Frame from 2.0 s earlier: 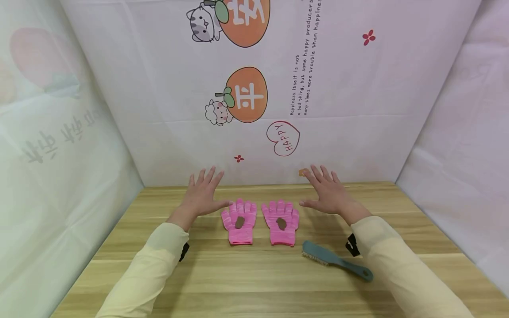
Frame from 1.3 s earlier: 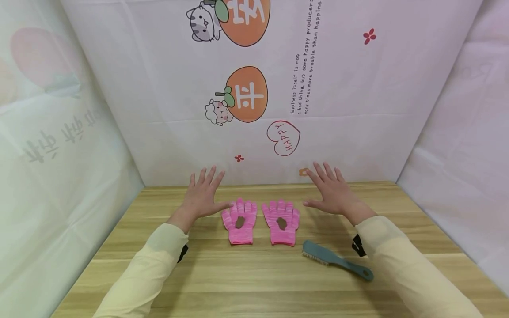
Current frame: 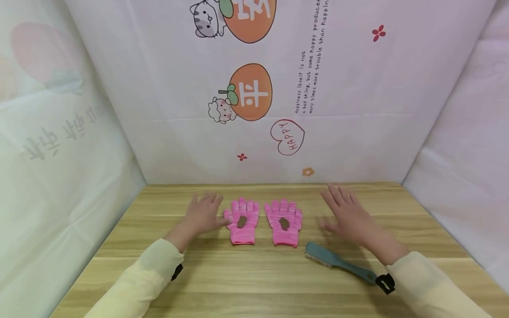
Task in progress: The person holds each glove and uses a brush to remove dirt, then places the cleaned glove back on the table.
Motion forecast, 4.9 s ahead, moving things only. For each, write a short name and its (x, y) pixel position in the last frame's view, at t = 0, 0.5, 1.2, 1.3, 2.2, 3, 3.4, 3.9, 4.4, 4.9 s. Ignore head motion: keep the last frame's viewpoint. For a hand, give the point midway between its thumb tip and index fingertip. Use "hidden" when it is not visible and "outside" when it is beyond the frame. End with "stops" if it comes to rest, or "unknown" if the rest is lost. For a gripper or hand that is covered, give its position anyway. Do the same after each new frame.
pink knit glove: (243, 222) (243, 222) (243, 222) (243, 222) (243, 222) (236, 223) (235, 222) (233, 221) (232, 224) (235, 226)
blue-grey scrub brush: (340, 262) (340, 262) (339, 261) (340, 261) (340, 261) (341, 261) (341, 261) (342, 256) (338, 251) (325, 238)
brown dirt patch: (242, 222) (242, 222) (242, 222) (242, 222) (241, 221) (234, 220) stops
left hand: (231, 209) (232, 220) (234, 224) (234, 224) (235, 222) (231, 216) (227, 215) (231, 214) (230, 213) (233, 207)
right hand: (327, 207) (328, 227) (332, 255) (334, 258) (338, 263) (339, 265) (341, 265) (342, 258) (337, 251) (324, 237)

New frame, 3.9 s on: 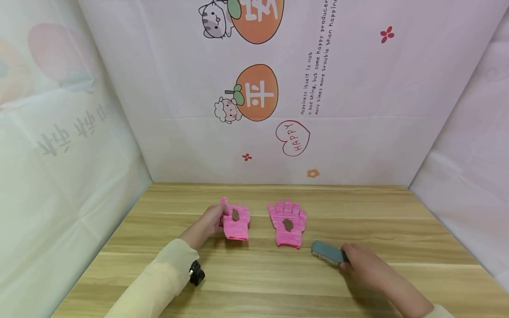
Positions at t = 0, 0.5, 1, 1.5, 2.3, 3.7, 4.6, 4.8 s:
pink knit glove: (236, 220) (235, 223) (239, 225) (249, 229) (257, 233) stops
blue-grey scrub brush: (346, 259) (342, 253) (328, 240) (316, 232) (287, 237) (287, 242) (291, 245) (292, 245)
brown dirt patch: (235, 215) (235, 216) (237, 217) (249, 222) hidden hidden hidden hidden
left hand: (234, 214) (234, 212) (237, 206) (250, 210) (261, 215) (263, 219) (259, 219) (258, 219)
right hand: (346, 261) (341, 254) (327, 239) (314, 232) (285, 238) (285, 243) (290, 246) (290, 246)

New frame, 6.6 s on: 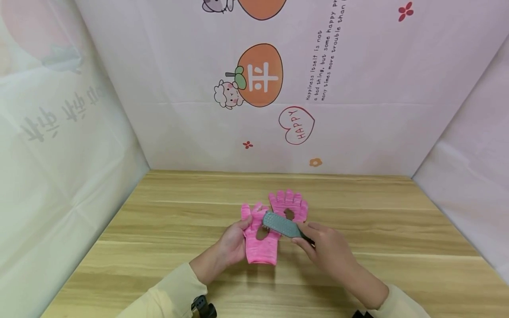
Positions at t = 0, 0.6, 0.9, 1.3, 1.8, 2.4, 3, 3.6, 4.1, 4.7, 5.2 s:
blue-grey scrub brush: (301, 233) (310, 230) (305, 228) (294, 231) (298, 232) (301, 232) (311, 230) (293, 234) (294, 237) (299, 237) (305, 238)
right hand: (300, 233) (309, 229) (304, 229) (294, 232) (297, 231) (301, 232) (310, 229) (293, 235) (294, 238) (298, 240) (304, 239)

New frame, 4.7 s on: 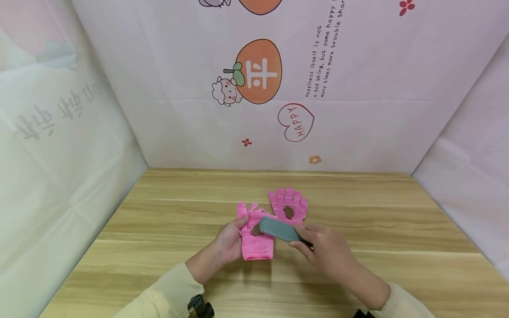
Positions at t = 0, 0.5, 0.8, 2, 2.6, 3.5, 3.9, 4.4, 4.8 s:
blue-grey scrub brush: (298, 236) (304, 236) (310, 236) (297, 233) (300, 236) (305, 236) (308, 236) (301, 236) (291, 238)
brown dirt patch: (258, 229) (257, 226) (253, 224) (258, 234) (257, 232) (262, 232) (266, 233) (272, 241) (276, 247)
right hand: (297, 239) (303, 238) (308, 236) (295, 233) (299, 237) (304, 237) (306, 236) (299, 239) (290, 240)

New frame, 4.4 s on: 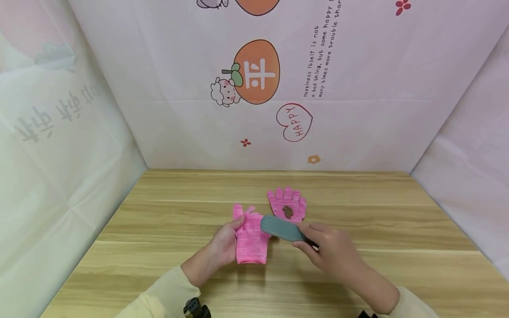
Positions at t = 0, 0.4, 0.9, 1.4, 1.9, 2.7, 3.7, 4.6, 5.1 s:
blue-grey scrub brush: (300, 235) (290, 237) (293, 240) (300, 244) (311, 239) (286, 238) (297, 244) (291, 233) (288, 239)
right hand: (298, 238) (289, 239) (292, 241) (298, 245) (311, 242) (285, 238) (295, 244) (290, 234) (287, 241)

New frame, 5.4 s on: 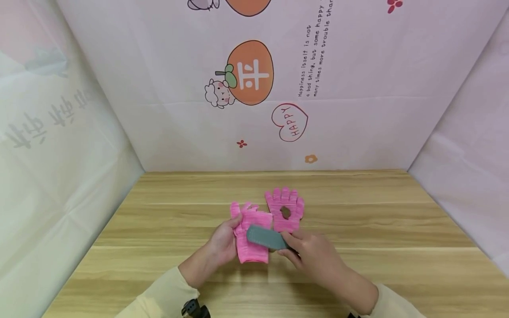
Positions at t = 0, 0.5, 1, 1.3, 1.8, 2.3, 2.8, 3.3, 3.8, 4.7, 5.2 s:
pink knit glove: (252, 233) (249, 228) (240, 220) (237, 217) (237, 205) (242, 197) (244, 197) (244, 205) (242, 208) (238, 210) (237, 210)
blue-grey scrub brush: (285, 244) (293, 247) (309, 247) (310, 247) (315, 251) stops
left hand: (253, 212) (250, 210) (240, 201) (237, 198) (238, 189) (241, 182) (246, 184) (246, 192) (243, 197) (235, 199) (231, 199)
right hand: (285, 244) (292, 248) (308, 248) (310, 248) (315, 252) (316, 255) stops

